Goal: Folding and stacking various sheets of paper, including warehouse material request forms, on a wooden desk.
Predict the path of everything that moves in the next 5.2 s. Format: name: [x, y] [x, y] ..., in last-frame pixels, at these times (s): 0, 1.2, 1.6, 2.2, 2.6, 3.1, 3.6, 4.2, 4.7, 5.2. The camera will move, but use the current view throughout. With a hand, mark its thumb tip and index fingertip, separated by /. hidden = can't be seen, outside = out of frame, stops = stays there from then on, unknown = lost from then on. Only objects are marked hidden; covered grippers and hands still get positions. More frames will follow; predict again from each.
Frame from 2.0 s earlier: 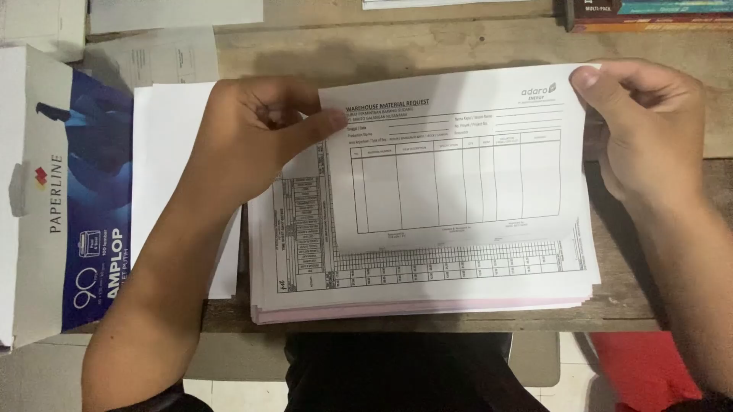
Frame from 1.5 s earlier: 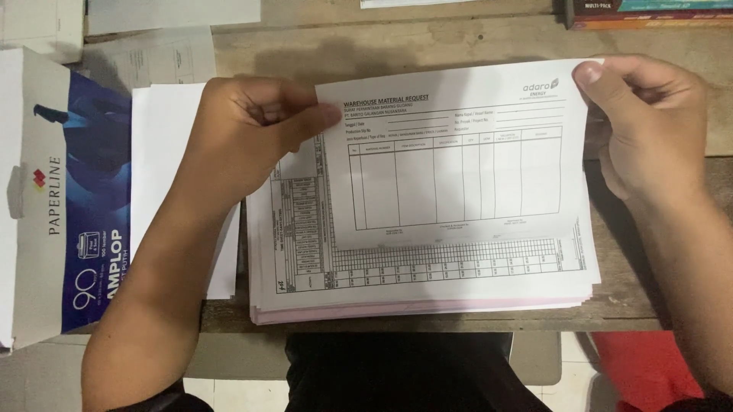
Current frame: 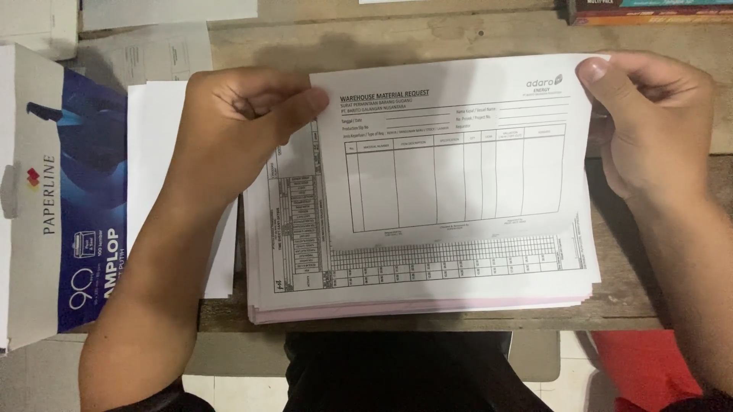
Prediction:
white warehouse material request form: [452, 157] [432, 169] [441, 168] [438, 173] [432, 170] [435, 168] [439, 167] [440, 176] [429, 173] [424, 171]
left hand: [326, 95]/[327, 102] [336, 125]/[343, 129] [461, 221]/[449, 146] [462, 272]/[444, 178] [461, 294]/[440, 178] [461, 294]/[441, 176] [459, 294]/[441, 176] [458, 302]/[443, 179] [409, 207]/[424, 165] [419, 209]/[391, 129]
right hand: [588, 64]/[588, 63] [519, 107]/[523, 99] [519, 106]/[520, 98] [531, 106]/[524, 101] [401, 352]/[440, 234] [420, 406]/[443, 239] [421, 401]/[426, 250] [422, 275]/[459, 150] [412, 231]/[439, 127] [417, 230]/[447, 124]

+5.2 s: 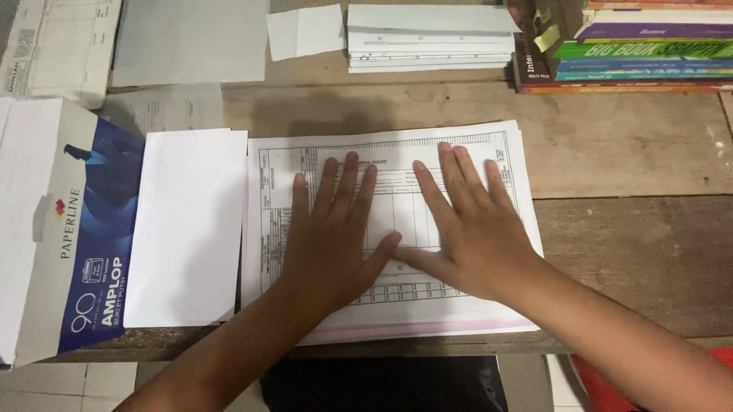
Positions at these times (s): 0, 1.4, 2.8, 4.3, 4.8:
white warehouse material request form: [401, 204] [406, 206] [421, 251] [420, 255] [431, 230]
left hand: [398, 236]/[373, 169] [350, 212]/[358, 181] [370, 314]/[365, 293] [344, 199]/[344, 191] [334, 188]/[336, 177]
right hand: [396, 255]/[420, 165] [462, 220]/[463, 175] [474, 319]/[464, 307] [499, 208]/[507, 205] [520, 174]/[523, 166]

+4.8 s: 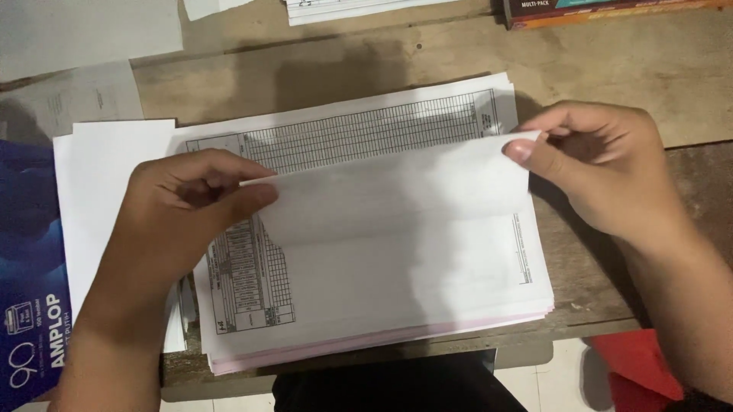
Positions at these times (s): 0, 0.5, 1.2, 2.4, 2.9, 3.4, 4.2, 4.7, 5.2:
white warehouse material request form: [401, 231] [393, 217] [403, 217] [407, 222] [407, 215] [393, 212] [394, 209] [397, 207] [390, 215]
left hand: [276, 193]/[277, 178] [261, 179]/[261, 160] [268, 175]/[267, 165] [257, 182]/[252, 165] [266, 177]/[267, 171] [290, 169]/[270, 179] [289, 166]/[287, 161] stops
right hand: [510, 149]/[514, 139] [514, 132]/[525, 128] [511, 126]/[523, 104] [545, 124]/[554, 122] [528, 118]/[537, 110] [473, 131]/[497, 140] [472, 137]/[475, 128] [484, 138]/[480, 121] [536, 82]/[515, 79]

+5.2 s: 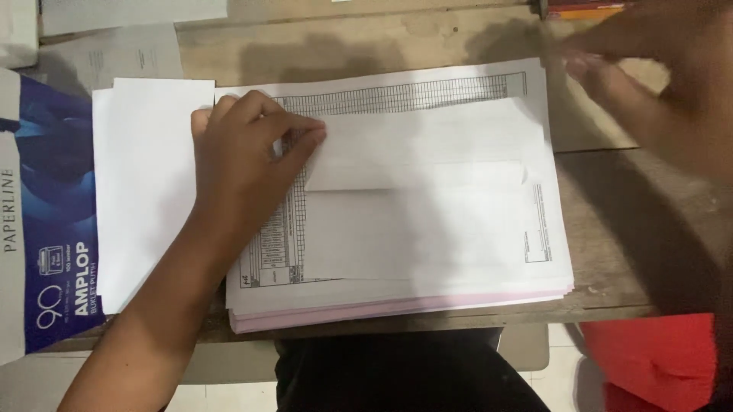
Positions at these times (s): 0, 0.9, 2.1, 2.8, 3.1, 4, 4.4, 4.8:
white warehouse material request form: [415, 189] [411, 197] [405, 199] [408, 196] [408, 195] [413, 205] stops
left hand: [319, 134]/[319, 128] [319, 137]/[316, 132] [315, 134]/[316, 131] [314, 196]/[319, 129] [306, 192]/[317, 141] [305, 199]/[315, 144] stops
right hand: [575, 53]/[553, 54] [451, 235]/[453, 145] [335, 258]/[296, 193] [332, 263]/[306, 178] [333, 262]/[304, 181] [473, 256]/[429, 204] [547, 267]/[504, 208] [495, 174]/[506, 112]

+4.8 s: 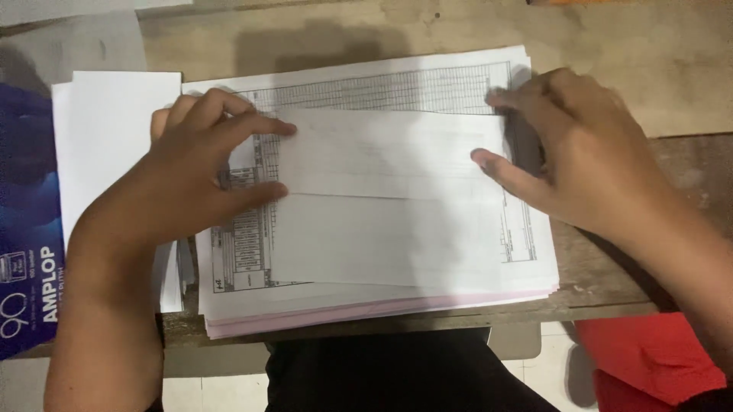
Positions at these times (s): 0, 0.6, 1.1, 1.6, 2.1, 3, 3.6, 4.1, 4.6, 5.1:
white warehouse material request form: [393, 198] [405, 188] [403, 184] [429, 182] [427, 152] [396, 100] [392, 118] [385, 108] [380, 115] [378, 143]
left hand: [280, 195]/[293, 140] [290, 135]/[282, 96] [265, 111]/[261, 127] [303, 168]/[234, 29] [287, 173]/[300, 146] [283, 135]/[274, 116] [296, 138]/[270, 89] [358, 189]/[361, 178] [351, 185]/[364, 175] [334, 183]/[353, 175]
right hand: [483, 165]/[494, 100] [524, 126]/[535, 117] [561, 101]/[558, 106] [557, 69]/[576, 55] [598, 65]/[600, 3] [520, 111]/[516, 117] [494, 123]/[519, 36] [404, 62]/[398, 29] [402, 119]/[433, 111] [439, 182]/[411, 159]

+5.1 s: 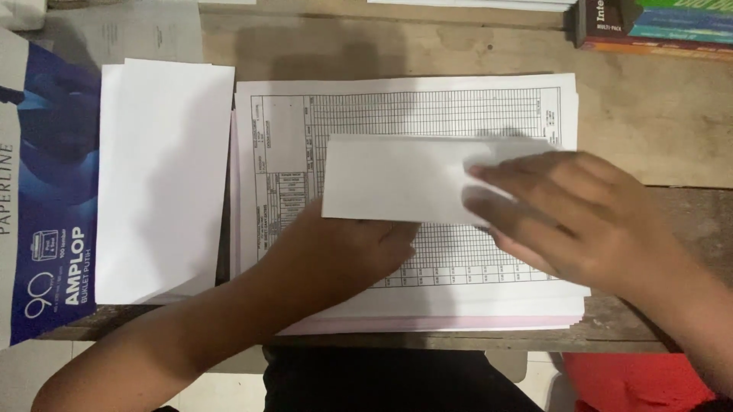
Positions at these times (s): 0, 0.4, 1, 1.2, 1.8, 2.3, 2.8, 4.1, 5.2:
white warehouse material request form: [438, 176] [440, 147] [433, 136] [431, 156] [432, 169] [431, 175] stops
left hand: [392, 212]/[409, 204] [413, 250]/[416, 205] [410, 245]/[418, 169] [411, 244]/[417, 169] [381, 291]/[379, 291] [341, 195]/[353, 165] [337, 195]/[352, 162] [342, 202]/[349, 149] [342, 201]/[347, 157]
right hand: [488, 215]/[475, 197] [469, 122]/[454, 105] [467, 96]/[448, 71] [461, 136]/[433, 110] [477, 200]/[435, 171] [476, 204]/[436, 179] [471, 213]/[435, 186] [473, 222]/[436, 185] [471, 220]/[435, 185]

